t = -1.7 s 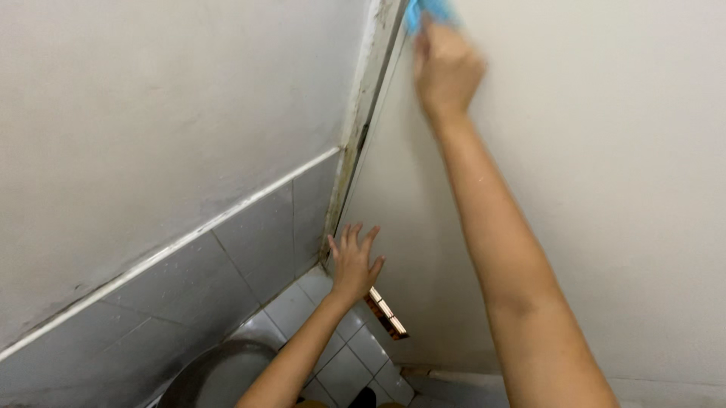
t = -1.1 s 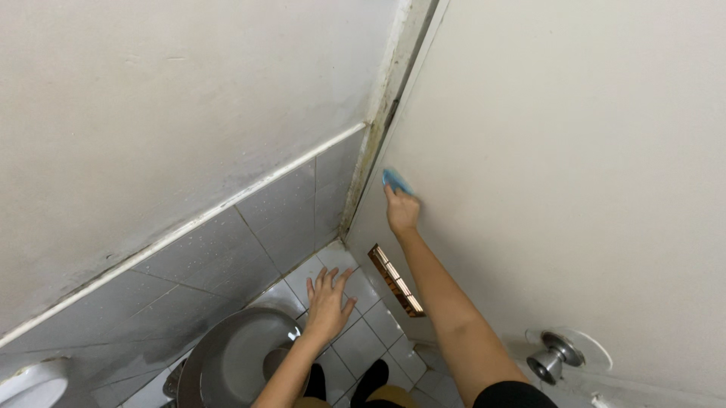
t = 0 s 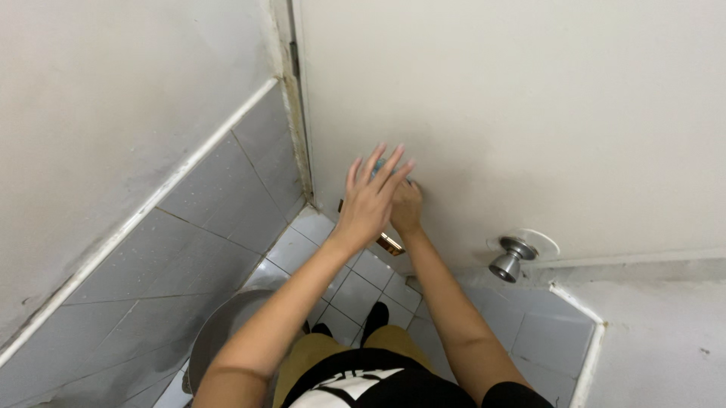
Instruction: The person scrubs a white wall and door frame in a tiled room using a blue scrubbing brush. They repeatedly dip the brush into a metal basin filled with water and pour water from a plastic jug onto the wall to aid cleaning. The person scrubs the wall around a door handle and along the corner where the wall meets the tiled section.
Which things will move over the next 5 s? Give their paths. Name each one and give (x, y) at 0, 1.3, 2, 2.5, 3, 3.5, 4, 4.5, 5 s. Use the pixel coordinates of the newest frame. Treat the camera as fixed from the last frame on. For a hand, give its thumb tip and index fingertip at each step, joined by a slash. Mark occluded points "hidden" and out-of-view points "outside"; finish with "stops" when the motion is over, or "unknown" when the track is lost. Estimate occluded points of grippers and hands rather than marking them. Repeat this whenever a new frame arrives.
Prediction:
blue scrubbing brush: (383, 169) (548, 191) (613, 228) (655, 239) (622, 206) (453, 203) (369, 233) (368, 240) (368, 243)
grey plastic water dipper: (248, 341) (248, 341) (248, 341) (248, 341) (248, 341) (248, 341) (318, 315) (334, 332) (321, 316)
left hand: (386, 194)/(408, 161) (485, 167)/(483, 103) (493, 180)/(470, 108) (485, 175)/(471, 110) (454, 170)/(474, 124) (333, 254)/(330, 254) (319, 333)/(294, 340) (336, 345)/(323, 352) (336, 343)/(328, 345)
right hand: (384, 187)/(386, 181) (534, 215)/(541, 201) (603, 253)/(600, 240) (635, 263)/(636, 258) (610, 229)/(622, 222) (469, 209)/(471, 196) (372, 231)/(363, 231) (371, 239)/(363, 241) (372, 241)/(364, 242)

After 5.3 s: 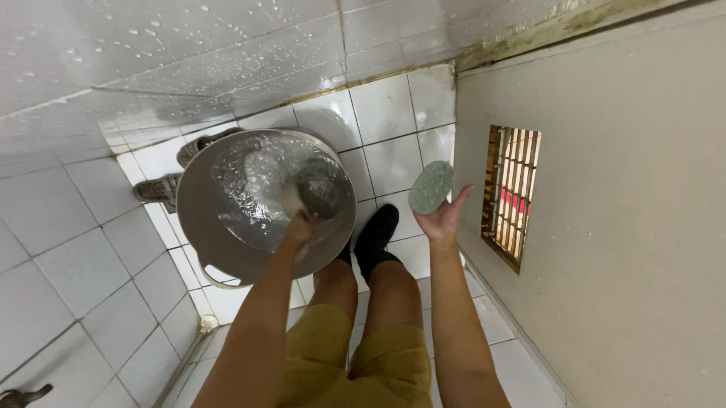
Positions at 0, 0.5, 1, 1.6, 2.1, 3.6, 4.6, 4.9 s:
blue scrubbing brush: (431, 187) (406, 164) (425, 142) (424, 150) (426, 144) (419, 144) (438, 128) (454, 155)
grey plastic water dipper: (314, 189) (332, 187) (364, 174) (364, 148) (367, 141) (382, 117) (372, 158) (260, 205)
left hand: (321, 209)/(313, 211) (319, 240)/(317, 233) (357, 233)/(341, 210) (363, 215)/(338, 188) (364, 210)/(334, 177) (374, 203)/(349, 173) (338, 226)/(320, 198) (266, 249)/(243, 229)
right hand: (465, 188)/(433, 179) (405, 166)/(412, 148) (424, 136)/(436, 120) (426, 136)/(423, 127) (421, 136)/(429, 120) (437, 115)/(427, 107) (448, 122)/(445, 113) (455, 161)/(461, 154)

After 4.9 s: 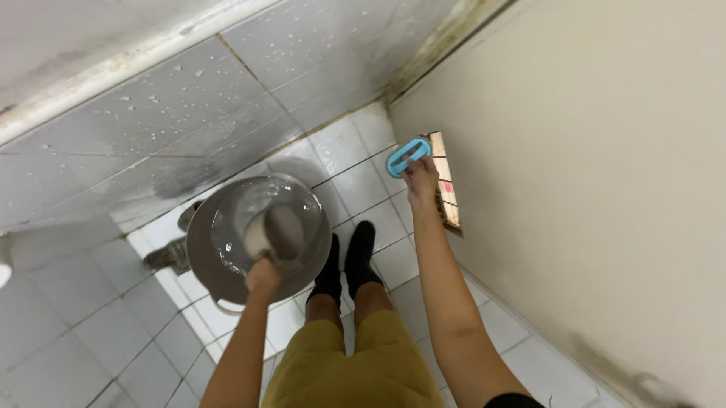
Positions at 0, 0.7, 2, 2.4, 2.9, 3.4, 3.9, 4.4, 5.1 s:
blue scrubbing brush: (408, 156) (528, 225) (703, 333) outside outside (669, 142) outside (595, 37) outside
left hand: (286, 268)/(264, 256) (489, 258)/(508, 239) (691, 357)/(675, 340) outside outside (671, 143)/(669, 102) outside (581, 26)/(567, 48) outside/(555, 1)
right hand: (410, 160)/(413, 155) (498, 230)/(511, 221) (580, 383)/(600, 388) (575, 387)/(600, 395) (594, 394)/(606, 402) (588, 365)/(605, 363) (575, 256)/(612, 222) (595, 245)/(658, 219) (611, 246)/(643, 224)

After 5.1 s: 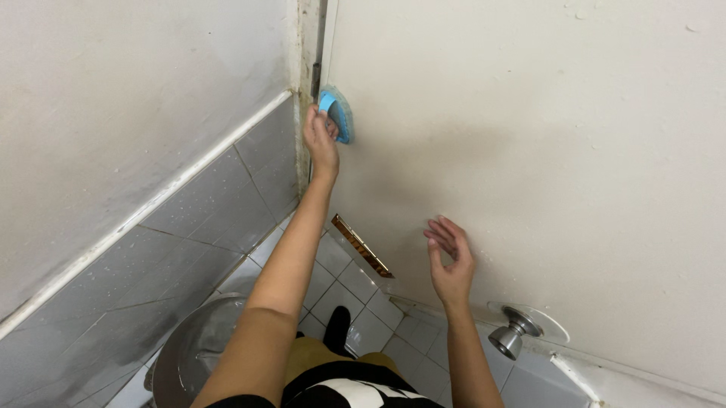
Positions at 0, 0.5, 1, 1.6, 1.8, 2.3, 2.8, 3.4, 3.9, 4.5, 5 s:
blue scrubbing brush: (335, 114) (369, 150) (400, 199) (338, 179) (336, 144) (343, 142) (334, 175) (350, 122) (330, 180) (337, 111) (342, 25)
left hand: (321, 111)/(326, 120) (360, 153)/(367, 148) (396, 199)/(398, 199) (323, 164)/(335, 171) (319, 131)/(329, 145) (325, 124)/(339, 134) (318, 162)/(327, 169) (337, 106)/(354, 123) (314, 164)/(324, 177) (326, 89)/(338, 113) outside/(344, 34)
right hand: (432, 240)/(441, 218) (444, 238)/(443, 218) (453, 240)/(442, 231) (449, 248)/(434, 244) (448, 249)/(435, 245) (448, 241)/(438, 238) (449, 237)/(440, 233) (455, 231)/(448, 232) (465, 240)/(456, 238) (458, 230)/(449, 227) (445, 231)/(440, 230)

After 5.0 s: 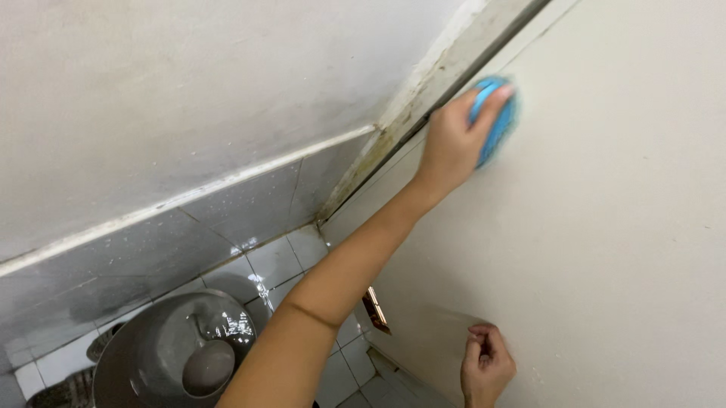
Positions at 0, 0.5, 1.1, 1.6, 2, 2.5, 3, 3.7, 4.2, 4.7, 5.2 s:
blue scrubbing brush: (492, 120) (582, 61) (524, 117) (519, 125) (677, 152) (562, 235) (482, 227) (505, 317) (407, 211) (416, 240) (382, 249)
left hand: (503, 94)/(486, 126) (607, 21)/(561, 51) (548, 84)/(511, 118) (543, 99)/(502, 135) outside/(649, 197) (600, 258)/(552, 269) (501, 238)/(486, 241) (527, 341)/(508, 336) (407, 199)/(405, 213) (419, 232)/(416, 234) (375, 227)/(378, 238)
right hand: (477, 336)/(472, 331) (465, 333)/(464, 329) (459, 331)/(456, 329) (459, 333)/(456, 329) (457, 327)/(455, 321) (459, 334)/(456, 326) (465, 344)/(463, 337) (476, 355)/(472, 351) (471, 355)/(465, 347) (479, 366)/(468, 350) (474, 361)/(466, 347)

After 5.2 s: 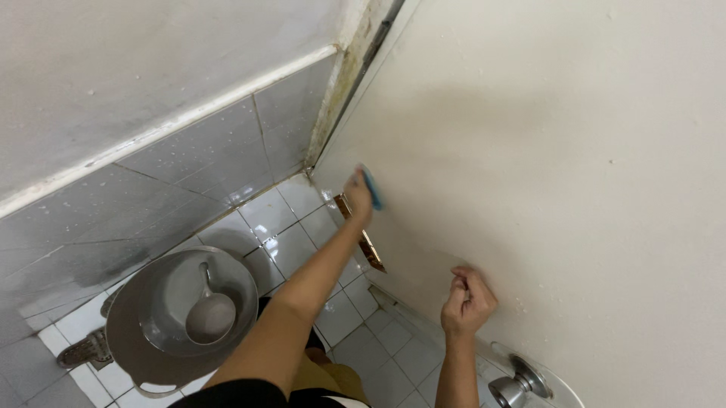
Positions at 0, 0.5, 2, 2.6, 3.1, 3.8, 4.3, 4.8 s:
blue scrubbing brush: (370, 188) (368, 163) (417, 247) (389, 205) (345, 129) (375, 206) (431, 224) (440, 246)
left hand: (358, 165)/(364, 177) (362, 146)/(369, 161) (400, 223)/(413, 234) (379, 185)/(391, 199) (334, 114)/(334, 117) (363, 188)/(371, 192) (422, 204)/(424, 224) (458, 242)/(446, 196)
right hand: (463, 283)/(454, 271) (473, 285)/(464, 272) (480, 279)/(472, 267) (478, 280)/(470, 270) (476, 276)/(468, 266) (458, 261)/(452, 256) (414, 261)/(432, 249) (426, 253)/(432, 250)

